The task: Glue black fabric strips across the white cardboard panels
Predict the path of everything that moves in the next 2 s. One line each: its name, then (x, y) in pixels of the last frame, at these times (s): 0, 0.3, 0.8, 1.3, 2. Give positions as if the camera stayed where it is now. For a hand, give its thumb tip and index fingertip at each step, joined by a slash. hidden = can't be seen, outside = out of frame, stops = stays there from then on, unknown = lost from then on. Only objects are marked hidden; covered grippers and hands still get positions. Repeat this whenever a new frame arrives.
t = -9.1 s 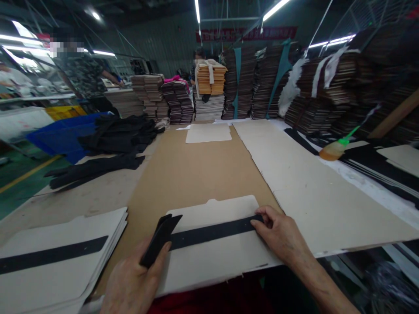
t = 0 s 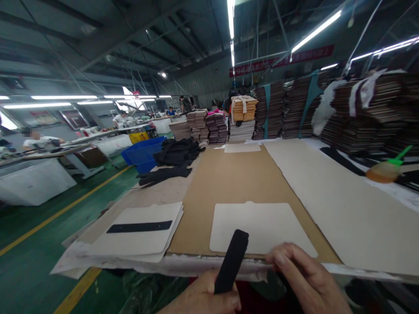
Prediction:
bundle of black fabric strips: (229, 269) (239, 270) (215, 253) (220, 259) (211, 219)
black fabric strip: hidden hidden (251, 275) (262, 265) (253, 223)
left hand: (244, 302)/(233, 313) (249, 309)/(247, 313) (232, 288)/(229, 279) (228, 287)/(227, 285) (223, 224)/(217, 228)

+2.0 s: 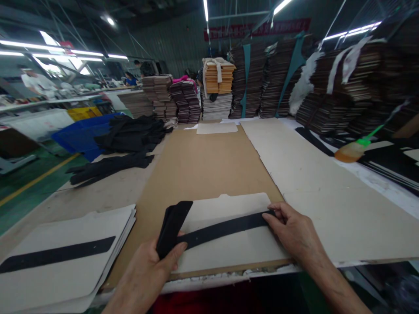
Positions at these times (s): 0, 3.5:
bundle of black fabric strips: (170, 232) (166, 265)
left hand: (185, 239)/(180, 239) (180, 250)/(201, 227)
right hand: (266, 213)/(267, 210) (278, 229)/(257, 216)

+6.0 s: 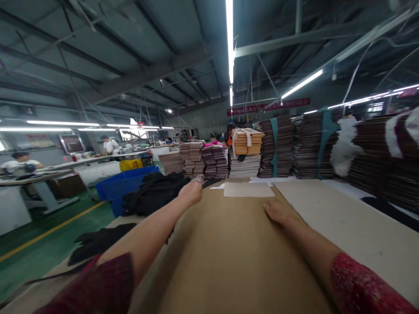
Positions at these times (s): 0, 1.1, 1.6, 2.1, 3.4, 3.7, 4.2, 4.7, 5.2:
bundle of black fabric strips: (190, 194) (196, 270) hidden hidden hidden hidden hidden outside outside
white cardboard panel: (249, 189) (252, 247) outside outside stops
left hand: (206, 194)/(200, 193) (230, 279)/(227, 268) unknown
right hand: (266, 203)/(269, 201) (294, 281)/(295, 260) unknown

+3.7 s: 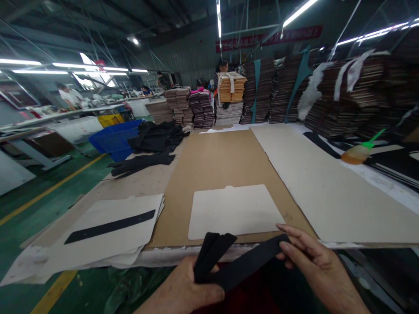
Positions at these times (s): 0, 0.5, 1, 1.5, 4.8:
bundle of black fabric strips: (208, 257) (177, 221) (185, 209) (188, 204) (199, 206)
black fabric strip: (247, 263) (233, 213) (230, 205) (230, 205) (233, 208)
left hand: (226, 294)/(223, 286) (193, 221)/(186, 240) (198, 207)/(191, 220) (198, 209)/(190, 221) (198, 215)/(198, 213)
right hand: (280, 245)/(275, 232) (274, 207)/(275, 204) (265, 198)/(267, 197) (265, 198)/(266, 197) unknown

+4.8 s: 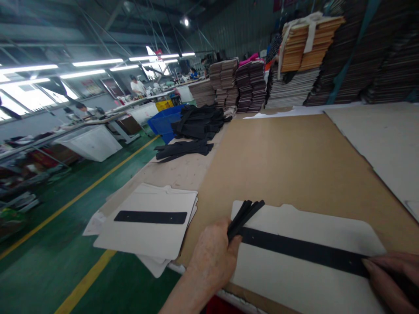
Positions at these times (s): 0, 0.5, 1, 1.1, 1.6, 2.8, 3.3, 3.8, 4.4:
bundle of black fabric strips: (239, 222) (240, 222) (244, 236) (242, 243) (218, 262) (229, 151) (241, 133) (271, 154) outside
black fabric strip: (298, 249) (299, 247) (321, 270) (317, 273) (319, 295) (282, 139) (283, 121) (283, 118) (365, 100)
white cardboard panel: (298, 256) (298, 256) (309, 265) (300, 258) (297, 264) (281, 142) (282, 123) (283, 120) (363, 104)
left hand: (237, 238)/(237, 232) (237, 237)/(237, 232) (235, 242)/(248, 233) (233, 250)/(255, 235) (241, 265)/(254, 236) (257, 155)/(255, 149) (264, 133)/(259, 132) unknown

